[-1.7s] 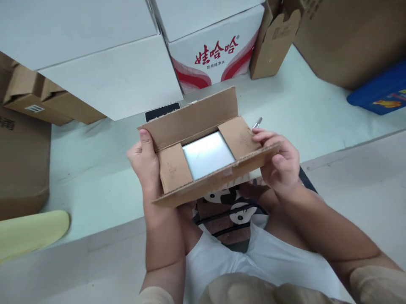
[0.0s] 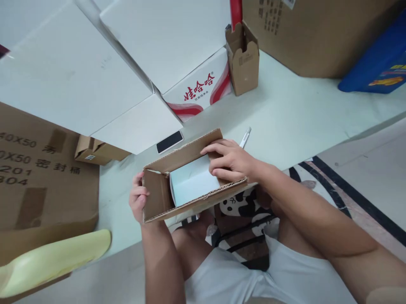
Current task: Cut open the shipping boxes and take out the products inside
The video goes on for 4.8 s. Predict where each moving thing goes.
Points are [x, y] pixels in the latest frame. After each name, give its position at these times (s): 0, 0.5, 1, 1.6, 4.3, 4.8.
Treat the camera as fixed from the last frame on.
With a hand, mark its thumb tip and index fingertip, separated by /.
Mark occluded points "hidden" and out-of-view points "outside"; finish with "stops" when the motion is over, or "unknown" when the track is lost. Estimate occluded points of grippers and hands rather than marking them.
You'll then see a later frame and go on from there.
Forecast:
cardboard shipping box with green print: [192, 177] [202, 171] [201, 173] [199, 164] [181, 160] [181, 160]
light blue product box: [193, 181] [193, 181] [196, 174] [199, 166] hidden hidden
left hand: [145, 192]/[147, 197] [182, 179]/[179, 185] unknown
right hand: [212, 171]/[212, 175] [231, 158]/[224, 166] [229, 161]/[222, 169] [228, 162]/[221, 166] unknown

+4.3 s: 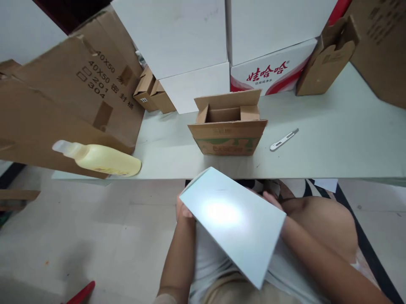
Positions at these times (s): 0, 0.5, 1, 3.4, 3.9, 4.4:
light blue product box: hidden hidden [248, 202] [321, 99] [325, 79] [328, 59]

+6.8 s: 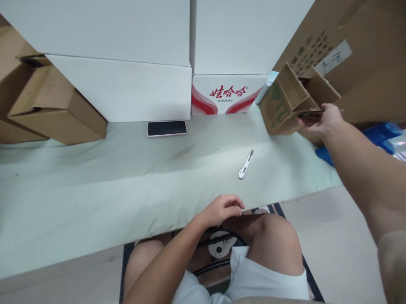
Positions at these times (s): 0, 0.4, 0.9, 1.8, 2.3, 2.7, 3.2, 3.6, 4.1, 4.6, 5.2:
white utility knife: [246, 165] [246, 165] [246, 165] [246, 165] [246, 165] [255, 163] [274, 159] [253, 186] [275, 191] [271, 198] [269, 186]
narrow plain cardboard shipping box: [60, 108] [60, 108] [60, 108] [66, 122] [146, 191] [169, 186] [193, 181] [203, 179] [219, 178] stops
left hand: [242, 213]/[242, 212] [238, 213]/[238, 212] [203, 187]/[198, 170] [131, 185]/[132, 180] [102, 198]/[109, 174] unknown

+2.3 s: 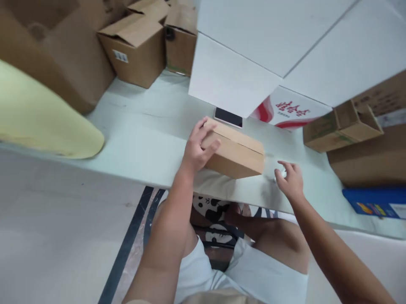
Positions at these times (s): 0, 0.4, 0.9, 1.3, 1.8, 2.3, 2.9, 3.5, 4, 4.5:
white utility knife: [284, 173] [297, 173] [322, 173] [334, 173] [339, 187] [332, 191] [330, 184] [358, 194] [296, 175] [296, 175]
narrow plain cardboard shipping box: [232, 150] [244, 155] [258, 160] [267, 161] [282, 166] [281, 167] [280, 166] [278, 168] [268, 170] [284, 172]

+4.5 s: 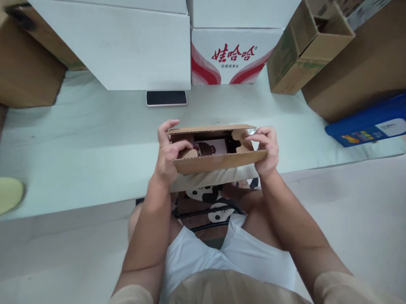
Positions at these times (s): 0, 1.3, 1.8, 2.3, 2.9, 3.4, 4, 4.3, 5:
narrow plain cardboard shipping box: [216, 149] [221, 156] [210, 150] [221, 137] [212, 121] stops
pink cartoon product box: [213, 148] hidden [213, 150] [204, 155] [185, 168] [175, 203] [191, 129] outside [300, 113]
right hand: [269, 144]/[243, 141] [253, 183]/[237, 165] [221, 181]/[243, 142] [221, 161]/[242, 126] [201, 214]/[231, 180] [188, 220]/[211, 178] [199, 182]/[214, 94] outside [309, 114]/[302, 111]

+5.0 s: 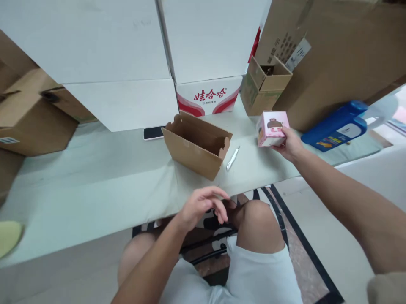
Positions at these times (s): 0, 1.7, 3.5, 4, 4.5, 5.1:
narrow plain cardboard shipping box: [197, 145] [197, 145] hidden [263, 113] [250, 94] [204, 115]
pink cartoon product box: [272, 129] hidden [228, 103] [228, 103] hidden hidden
left hand: [215, 201]/[228, 199] [239, 213]/[238, 216] [226, 208]/[224, 212] [227, 206]/[226, 209] [229, 207]/[226, 210] [218, 200]/[213, 205]

